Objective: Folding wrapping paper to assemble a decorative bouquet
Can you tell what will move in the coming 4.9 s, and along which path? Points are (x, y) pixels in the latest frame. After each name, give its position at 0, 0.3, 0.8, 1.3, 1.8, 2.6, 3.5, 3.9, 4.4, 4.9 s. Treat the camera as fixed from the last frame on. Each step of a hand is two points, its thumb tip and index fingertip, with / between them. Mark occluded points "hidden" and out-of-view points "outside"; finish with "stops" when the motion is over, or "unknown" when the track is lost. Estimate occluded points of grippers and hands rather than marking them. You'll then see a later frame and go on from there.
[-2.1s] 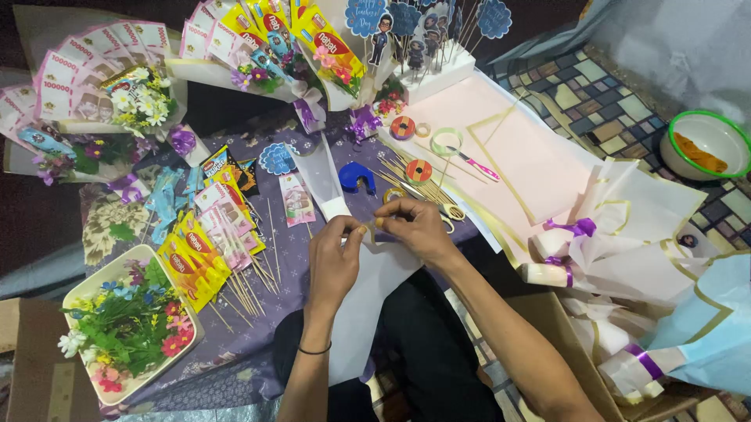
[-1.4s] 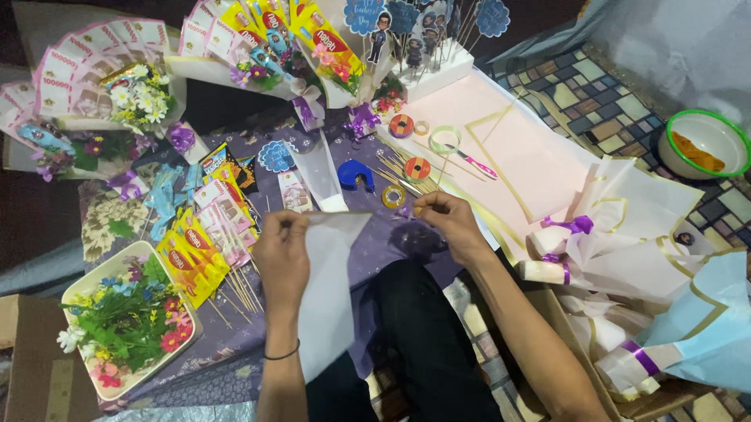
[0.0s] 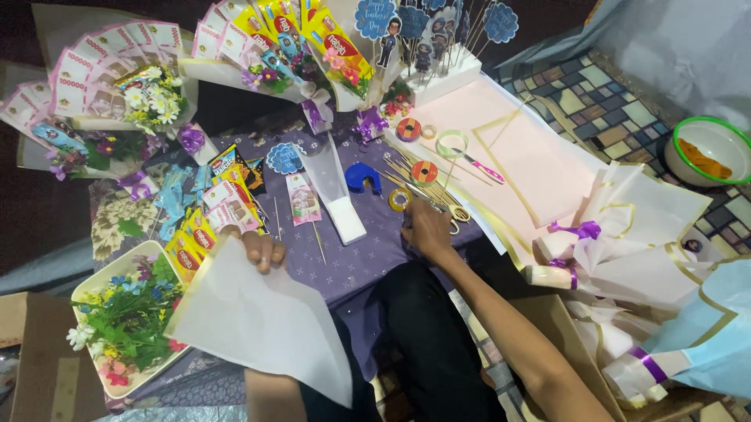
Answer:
translucent white wrapping sheet with gold edge: (261, 316) (261, 311) (301, 278) (341, 224) (335, 211) (337, 208) (339, 213) (323, 207) (333, 191) (330, 195)
white foam block with paper cone: (336, 197) (336, 197) (336, 197) (336, 197) (336, 197) (336, 197) (269, 209) (264, 194) (279, 181) (280, 172)
left hand: (218, 259)/(224, 237) (228, 238)/(234, 225) (252, 212)/(246, 200) (235, 249)/(274, 214) (295, 233)/(283, 228) (319, 235)/(312, 222) (292, 226)/(297, 233) (323, 226)/(324, 234) (325, 221)/(306, 221) (323, 222)/(324, 223)
right hand: (404, 229)/(409, 213) (407, 223)/(399, 222) (369, 258)/(355, 258) (383, 191)/(384, 181) (358, 217)/(354, 201) (346, 245)/(351, 217) (366, 233)/(348, 205) (369, 233)/(355, 200) (358, 236)/(357, 202) (348, 234)/(360, 200)

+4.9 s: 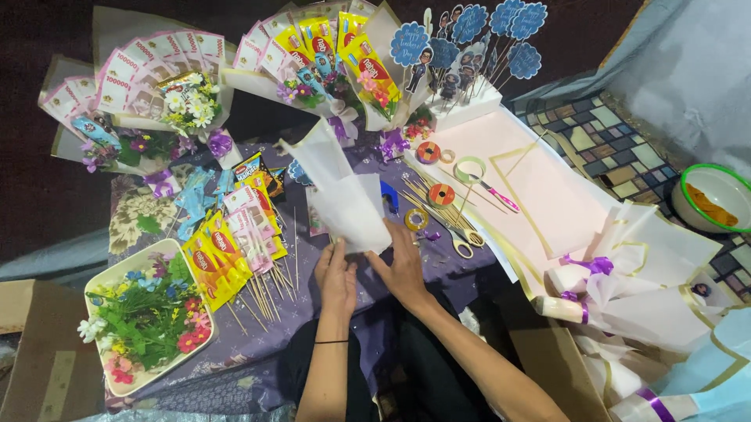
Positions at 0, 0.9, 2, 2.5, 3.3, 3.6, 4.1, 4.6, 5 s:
translucent white wrapping sheet with gold edge: (352, 212) (360, 208) (345, 212) (372, 221) (370, 220) (370, 218) (367, 212) (370, 219) (371, 223)
white foam block with paper cone: (336, 188) (327, 197) (293, 223) (328, 202) (323, 201) (325, 200) (323, 203) (306, 225) (298, 226)
left hand: (342, 238)/(342, 240) (335, 246)/(309, 225) (353, 239)/(342, 238) (366, 240)/(353, 233) (343, 238)/(347, 240) (352, 236)/(354, 239) (362, 245)/(352, 236) (321, 241)/(334, 228) (306, 243)/(324, 229)
right hand: (367, 252)/(382, 220) (368, 255)/(371, 227) (359, 271)/(361, 240) (392, 234)/(394, 231) (360, 282)/(370, 260) (365, 273)/(372, 261) (383, 247)/(380, 242) (390, 244)/(385, 242) (401, 241)/(395, 236)

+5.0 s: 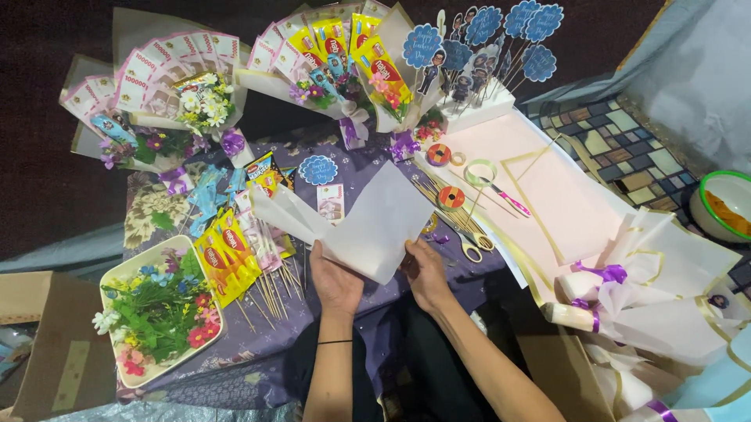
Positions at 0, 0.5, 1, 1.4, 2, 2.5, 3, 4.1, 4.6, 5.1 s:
translucent white wrapping sheet with gold edge: (378, 223) (403, 227) (398, 214) (373, 230) (377, 234) (365, 229) (361, 229) (362, 224) (351, 216) (348, 214)
white foam block with paper cone: (305, 225) (309, 226) (297, 236) (303, 242) (352, 247) (361, 240) (358, 239) (362, 235) (353, 229) (352, 226)
left hand: (312, 241)/(330, 227) (306, 244)/(328, 232) (301, 248)/(314, 244) (304, 249)/(311, 251) (365, 268)/(347, 262) (363, 263)/(348, 264) (362, 265)/(353, 266) (373, 262)/(366, 271) (373, 265)/(363, 264) (371, 264)/(362, 263)
right hand: (408, 242)/(402, 237) (440, 225)/(442, 233) (446, 219)/(425, 215) (399, 241)/(394, 235) (389, 270)/(399, 254) (369, 295)/(374, 260) (362, 306)/(375, 259) (372, 295)/(381, 255) (369, 293)/(372, 263) (372, 287)/(375, 264)

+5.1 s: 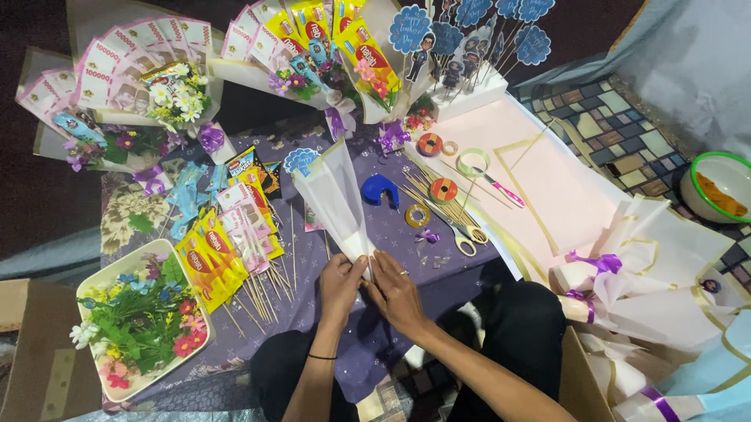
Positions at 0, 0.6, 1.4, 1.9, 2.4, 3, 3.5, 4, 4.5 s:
translucent white wrapping sheet with gold edge: (339, 207) (348, 207) (349, 201) (353, 203) (353, 206) (340, 207) (349, 200) (358, 198) (356, 198)
white foam block with paper cone: (344, 220) (352, 219) (353, 215) (356, 218) (355, 219) (346, 219) (353, 213) stops
right hand: (367, 283)/(369, 259) (365, 281)/(367, 257) (369, 275)/(376, 254) (376, 263)/(377, 259) (375, 265)/(376, 268) (372, 264)/(378, 261) (374, 261)/(382, 245) (377, 260)/(376, 252) (377, 258)/(375, 252)

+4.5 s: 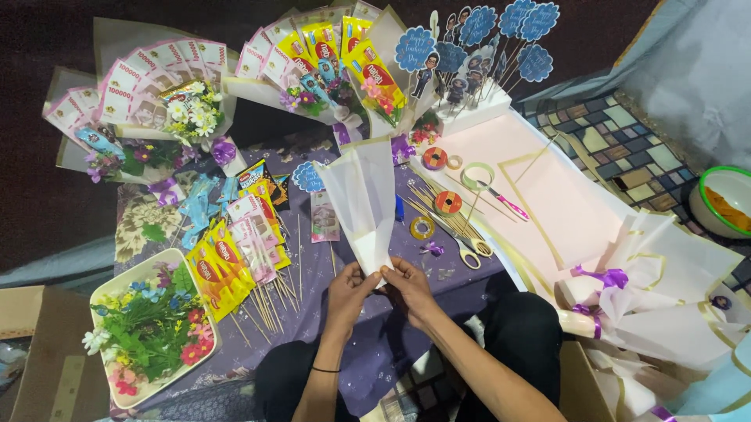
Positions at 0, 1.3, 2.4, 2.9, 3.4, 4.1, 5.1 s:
translucent white wrapping sheet with gold edge: (363, 209) (353, 211) (343, 213) (337, 219) (356, 216) (382, 215) (385, 218)
white foam block with paper cone: (364, 223) (356, 226) (346, 226) (343, 231) (356, 228) (380, 227) (379, 231)
left hand: (380, 276)/(370, 267) (367, 268)/(356, 258) (370, 267)/(364, 260) (378, 274)/(363, 270) (375, 275)/(350, 254) (381, 279)/(363, 260) (354, 275)/(351, 253)
right hand: (383, 267)/(381, 262) (383, 268)/(376, 267) (381, 270)/(375, 268) (378, 278)/(385, 264) (369, 285)/(383, 259) (373, 282)/(389, 255) (398, 230)/(436, 198)

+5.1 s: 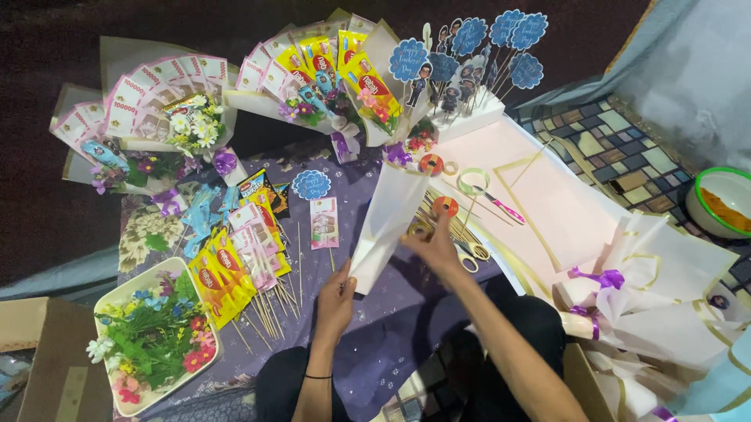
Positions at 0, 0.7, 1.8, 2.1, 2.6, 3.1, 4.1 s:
translucent white wrapping sheet with gold edge: (384, 225) (391, 226) (375, 211) (378, 208) (376, 206) (384, 203) (392, 209)
white foam block with paper cone: (378, 238) (381, 237) (370, 224) (374, 222) (374, 220) (379, 218) (385, 222)
left hand: (354, 281)/(351, 260) (342, 276)/(345, 255) (348, 271)/(343, 250) (352, 274)/(348, 252) (357, 274)/(355, 265) (365, 278)/(366, 271) (369, 282)/(367, 271)
right hand: (396, 236)/(434, 205) (440, 212)/(444, 208) (370, 274)/(367, 266) (370, 272)/(365, 266) (372, 267)/(368, 262) (371, 264)/(373, 265) (372, 263)/(374, 270)

